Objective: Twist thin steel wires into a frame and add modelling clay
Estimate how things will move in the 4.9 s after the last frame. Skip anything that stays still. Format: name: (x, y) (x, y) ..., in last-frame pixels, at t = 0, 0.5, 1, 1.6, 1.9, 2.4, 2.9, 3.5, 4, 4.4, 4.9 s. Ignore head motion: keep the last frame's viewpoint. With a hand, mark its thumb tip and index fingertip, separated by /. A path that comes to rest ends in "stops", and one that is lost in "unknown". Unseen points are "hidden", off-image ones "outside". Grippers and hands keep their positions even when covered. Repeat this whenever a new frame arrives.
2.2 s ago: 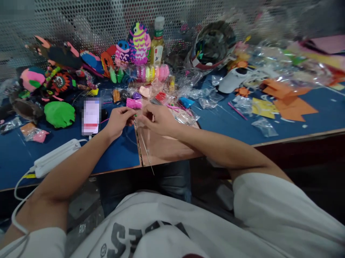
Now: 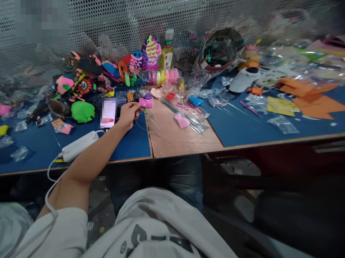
thin twisted steel wire: (147, 118) (143, 93) (142, 104) (143, 103) (144, 103) (147, 113) (140, 135) (141, 135) (140, 140) (141, 133) (140, 134)
left hand: (140, 103)/(139, 106) (128, 94)/(129, 96) (125, 89)/(124, 93) (127, 91)/(127, 94) (126, 90)/(126, 93) (145, 105)/(147, 106) (159, 124)/(157, 125) (156, 117)/(155, 119) (155, 122)/(152, 123) (150, 114)/(148, 116) (152, 114)/(148, 115)

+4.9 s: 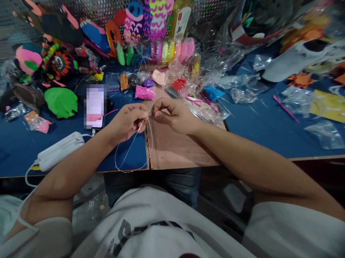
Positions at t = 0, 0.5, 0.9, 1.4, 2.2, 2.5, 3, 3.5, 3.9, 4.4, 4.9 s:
thin twisted steel wire: (132, 145) (130, 151) (134, 145) (135, 144) (135, 147) (136, 147) (131, 152) (125, 158) (134, 161) (141, 151) (150, 145)
left hand: (149, 118)/(144, 120) (153, 133)/(148, 133) (154, 122)/(148, 124) (153, 118)/(150, 122) (160, 124)/(149, 126) (159, 125)/(151, 127) (160, 136)/(152, 134) (159, 148)/(149, 145) (160, 139)/(156, 140) (160, 128)/(156, 131) (156, 131)/(160, 122)
right hand: (151, 115)/(157, 116) (160, 110)/(157, 117) (164, 110)/(157, 112) (157, 119)/(155, 118) (155, 118)/(150, 117) (153, 120)/(148, 117) (154, 127)/(153, 127) (158, 130)/(148, 132) (154, 121)/(154, 123) (154, 114)/(152, 120) (149, 114)/(155, 113)

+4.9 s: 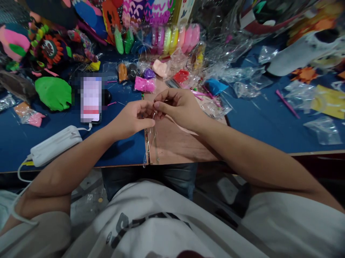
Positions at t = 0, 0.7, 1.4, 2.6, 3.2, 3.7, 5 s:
thin twisted steel wire: (150, 140) (162, 108) (148, 108) (154, 81) (156, 80) (155, 116) (148, 130)
left hand: (156, 125)/(160, 116) (158, 122)/(155, 109) (147, 107)/(140, 102) (135, 95)/(128, 96) (135, 79)/(132, 97) (157, 103)/(155, 103) (148, 94)/(142, 99)
right hand: (150, 106)/(155, 106) (216, 51)/(213, 53) (186, 69)/(182, 75) (210, 49)/(186, 77) (200, 53)/(186, 72) (164, 99)/(160, 79) (157, 116)/(158, 115)

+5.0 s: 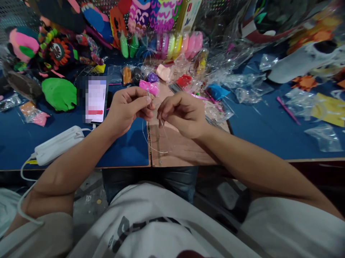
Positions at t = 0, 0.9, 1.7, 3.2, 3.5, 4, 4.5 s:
thin twisted steel wire: (152, 133) (154, 137) (162, 148) (146, 152) (145, 152) (141, 150) (145, 142)
left hand: (154, 97)/(147, 102) (159, 94)/(145, 98) (165, 106)/(149, 105) (163, 116)/(152, 117) (162, 120)/(154, 120) (161, 125)/(155, 125) (166, 119)/(159, 121)
right hand: (161, 118)/(162, 118) (156, 125)/(163, 113) (159, 126)/(162, 120) (160, 117)/(160, 120) (158, 119)/(155, 111) (159, 119)/(156, 124) (159, 114)/(159, 109)

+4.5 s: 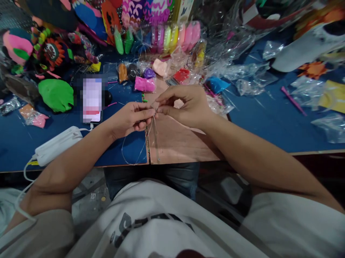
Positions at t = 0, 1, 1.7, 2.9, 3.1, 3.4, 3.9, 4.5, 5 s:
thin twisted steel wire: (141, 140) (138, 138) (138, 134) (138, 140) (138, 140) (142, 137) (155, 138) (154, 140) (156, 138)
left hand: (161, 115)/(155, 118) (159, 118)/(153, 118) (159, 109)/(151, 107) (151, 111)/(150, 110) (151, 111)/(149, 110) (153, 108)/(150, 107) (155, 108)/(151, 107) (151, 112)/(150, 112) (155, 107)/(151, 112)
right hand: (155, 111)/(155, 106) (155, 110)/(156, 110) (151, 107)/(151, 105) (149, 108)/(152, 113) (148, 108)/(151, 114) (150, 105)/(153, 113) (149, 106)/(155, 114) (146, 115)/(155, 117) (147, 110)/(155, 115)

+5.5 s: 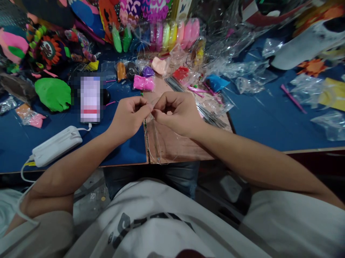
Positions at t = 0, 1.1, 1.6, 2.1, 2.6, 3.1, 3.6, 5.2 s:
thin twisted steel wire: (154, 138) (157, 133) (155, 136) (155, 105) (156, 80) (148, 68) (149, 66) (134, 60)
left hand: (155, 106)/(150, 113) (158, 105)/(150, 107) (147, 102)/(147, 107) (152, 93)/(163, 97) (146, 92)/(146, 96) (135, 84)/(126, 87) (132, 79)/(129, 84) (101, 52)/(119, 78)
right hand: (146, 114)/(158, 116) (148, 114)/(152, 112) (140, 113)/(146, 118) (169, 76)/(170, 87) (195, 59)/(191, 62) (215, 47)/(173, 76) (171, 70)/(178, 79) (184, 91)/(186, 94)

